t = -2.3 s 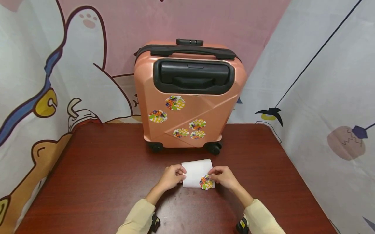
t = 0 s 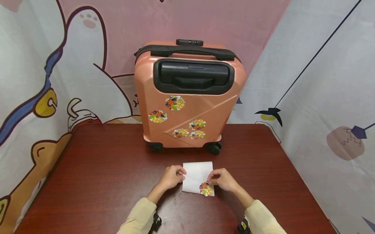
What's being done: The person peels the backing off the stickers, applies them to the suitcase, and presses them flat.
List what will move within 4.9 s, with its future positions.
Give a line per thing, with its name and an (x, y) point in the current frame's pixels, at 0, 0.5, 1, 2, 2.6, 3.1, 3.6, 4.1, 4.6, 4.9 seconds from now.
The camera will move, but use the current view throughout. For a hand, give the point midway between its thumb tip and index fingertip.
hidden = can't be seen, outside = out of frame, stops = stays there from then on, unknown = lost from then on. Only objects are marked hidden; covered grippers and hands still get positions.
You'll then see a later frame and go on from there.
colorful round fruit sticker: (206, 189) (208, 187) (209, 184) (201, 165) (204, 146) (210, 131) (215, 121) (217, 117) stops
left hand: (189, 176) (188, 176) (189, 171) (199, 166) (202, 145) (209, 130) (214, 119) (215, 116) stops
right hand: (213, 183) (216, 183) (216, 178) (211, 162) (214, 144) (221, 129) (227, 118) (228, 114) stops

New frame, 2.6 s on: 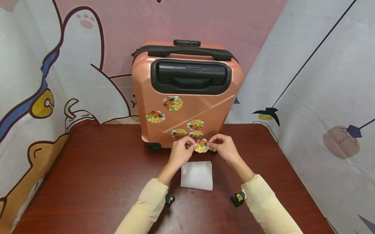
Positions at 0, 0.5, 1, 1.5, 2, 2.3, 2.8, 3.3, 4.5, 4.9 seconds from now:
colorful round fruit sticker: (202, 146) (208, 130) (213, 121) (215, 117) stops
left hand: (200, 145) (206, 130) (211, 119) (213, 116) (212, 115) (212, 115) (211, 120) stops
right hand: (212, 144) (219, 128) (224, 118) (226, 114) (226, 114) (226, 114) (227, 115) (220, 119) (221, 118) (224, 111)

